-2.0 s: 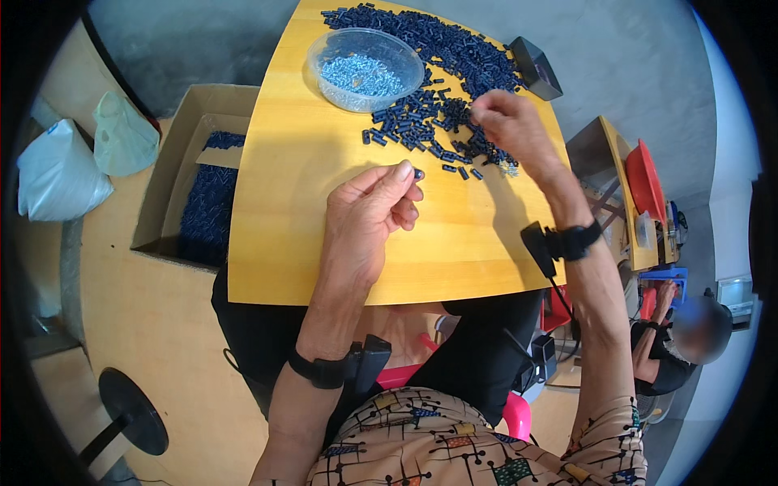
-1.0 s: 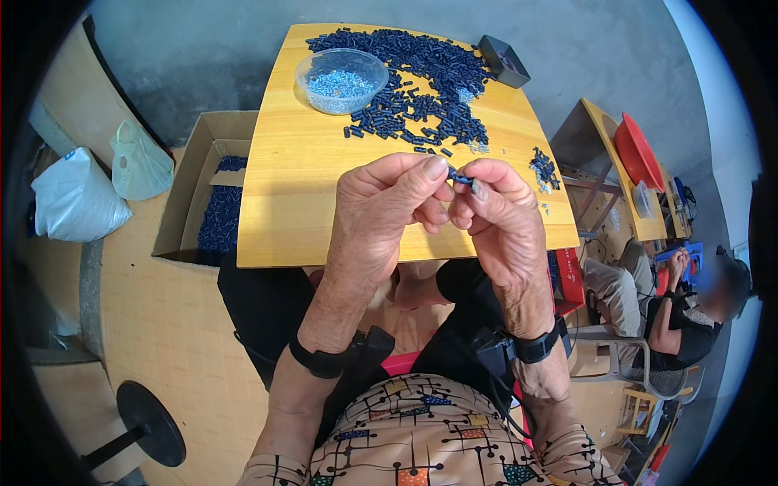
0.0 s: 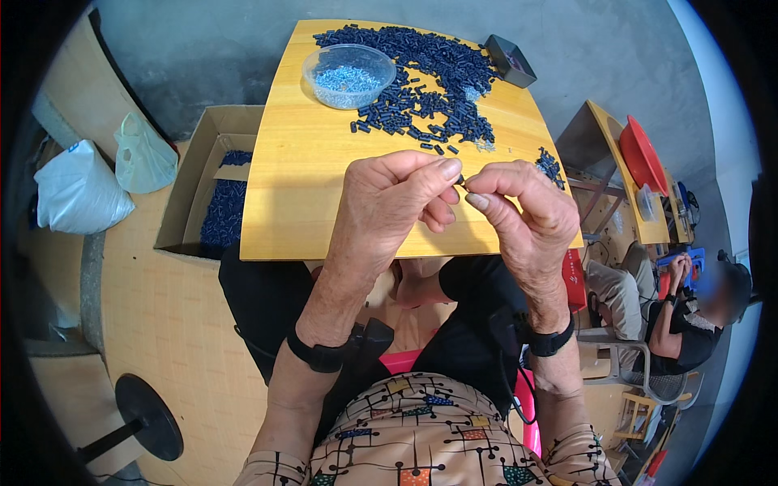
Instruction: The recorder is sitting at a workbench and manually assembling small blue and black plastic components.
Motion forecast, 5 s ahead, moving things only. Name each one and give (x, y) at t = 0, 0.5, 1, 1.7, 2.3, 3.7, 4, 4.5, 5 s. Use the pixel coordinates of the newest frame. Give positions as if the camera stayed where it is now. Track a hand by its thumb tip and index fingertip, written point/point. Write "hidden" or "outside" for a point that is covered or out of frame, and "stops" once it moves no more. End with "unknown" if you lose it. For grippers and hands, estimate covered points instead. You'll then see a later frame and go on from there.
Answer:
small dark blue plastic casing: (461, 181) (469, 196) (477, 198) (476, 195) (524, 225) (510, 206) (517, 211) (528, 220) (510, 207)
left hand: (451, 163)/(456, 181) (460, 175)/(462, 187) (472, 183)/(477, 194) (474, 181)/(482, 193) (521, 233)/(530, 239) (503, 205)/(506, 224) (504, 201)/(509, 216) (496, 213)/(518, 229) (505, 207)/(525, 222)
right hand: (474, 192)/(478, 182) (472, 200)/(475, 167) (472, 202)/(468, 168) (469, 203)/(469, 162) (501, 299)/(486, 214) (567, 220)/(476, 192) (558, 210)/(480, 195) (577, 216)/(499, 206) (557, 223)/(494, 197)

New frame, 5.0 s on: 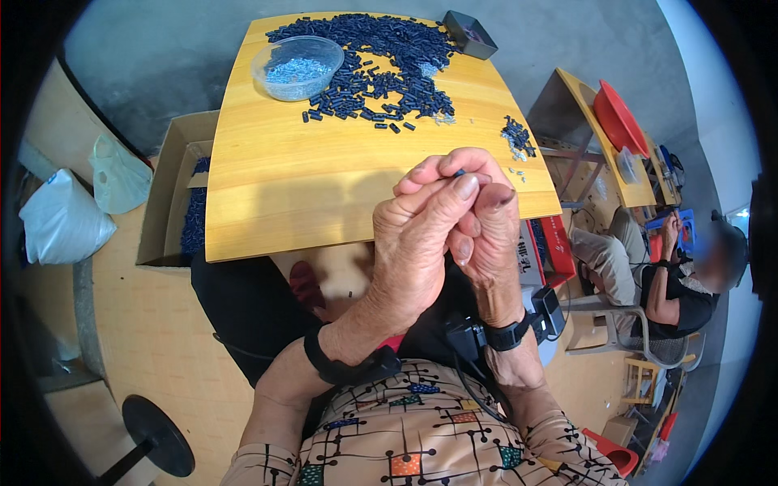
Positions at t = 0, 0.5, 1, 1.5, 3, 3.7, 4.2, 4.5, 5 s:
small dark blue plastic casing: (461, 175) (471, 180) (481, 185) (463, 180) (475, 201) (409, 181) (404, 187) hidden hidden
left hand: (455, 176)/(481, 189) (470, 202)/(495, 213) (482, 194)/(493, 201) (472, 188)/(482, 194) (466, 209)/(473, 191) (408, 189)/(406, 178) (396, 190)/(396, 184) (390, 191)/(391, 190) (390, 194)/(389, 190)
right hand: (513, 186)/(442, 166) (531, 215)/(458, 190) (529, 176)/(461, 171) (519, 178)/(451, 161) (489, 164)/(457, 161) (455, 123)/(427, 128) (412, 97)/(375, 108) (381, 107)/(357, 117) (374, 120)/(357, 129)

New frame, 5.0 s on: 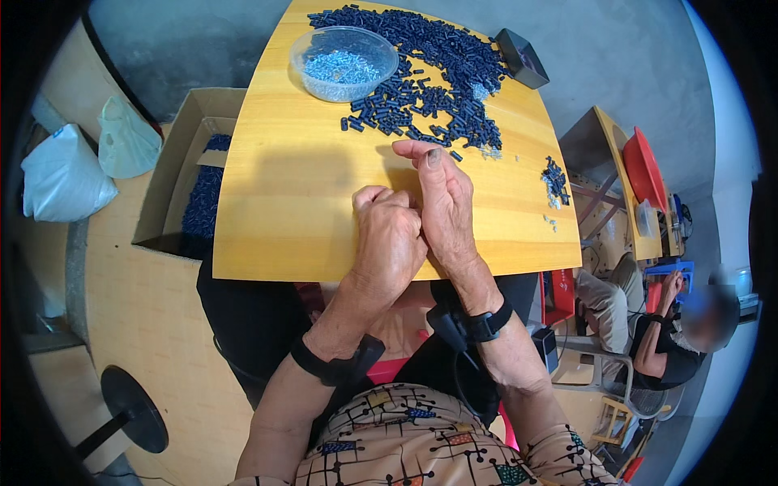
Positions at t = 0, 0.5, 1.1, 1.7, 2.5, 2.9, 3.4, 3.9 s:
small dark blue plastic casing: hidden hidden hidden (443, 210) hidden hidden (187, 172) hidden
left hand: (425, 225)/(425, 221) (429, 227)/(430, 223) (431, 216)/(431, 213) (431, 213)/(428, 213) (433, 214)/(428, 213) (437, 213)/(429, 214) (191, 182)/(195, 170) (151, 190)/(145, 177)
right hand: (429, 148)/(405, 150) (429, 152)/(399, 155) (414, 155)/(391, 154) (469, 117)/(415, 125) (443, 127)/(401, 132) (453, 119)/(415, 123) (490, 168)/(487, 159) (483, 157)/(488, 145)

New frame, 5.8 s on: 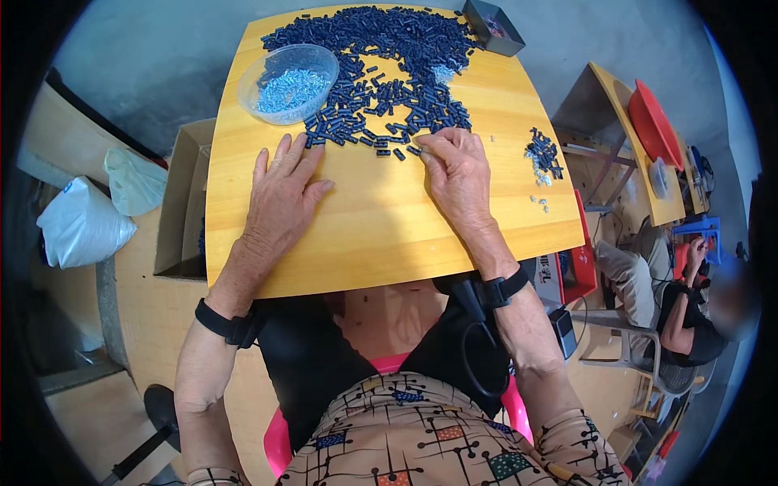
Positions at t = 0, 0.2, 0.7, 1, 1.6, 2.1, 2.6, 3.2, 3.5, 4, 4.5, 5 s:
left hand: (322, 183)/(315, 146) (321, 183)/(313, 147) (406, 218)/(412, 207) (411, 218)/(405, 209) (387, 166)/(387, 154) (398, 160)/(397, 152) (385, 141)/(389, 142) (395, 158)/(398, 151) (392, 160)/(397, 152) (385, 157)/(391, 147) stops
right hand: (432, 154)/(429, 144) (430, 155)/(428, 151) (461, 150)/(458, 141) (442, 149)/(443, 142) (440, 150)/(440, 140) (435, 151)/(435, 147) (447, 150)/(448, 144) (427, 176)/(429, 167) (411, 160)/(412, 148) (451, 149)/(444, 144) (487, 175)/(479, 156) (488, 130)/(479, 128)

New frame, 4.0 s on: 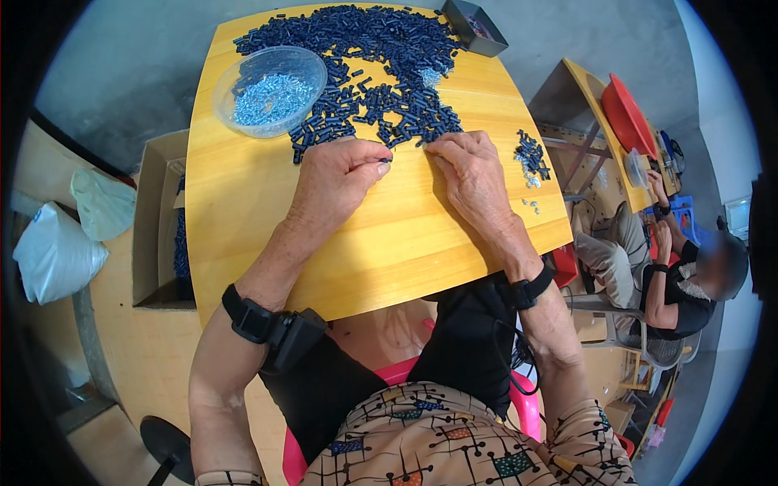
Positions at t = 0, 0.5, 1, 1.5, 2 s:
right hand: (445, 156)/(437, 151) (485, 182)/(477, 164) (481, 135)/(471, 132) (469, 129)/(460, 126) (465, 133)/(456, 131)

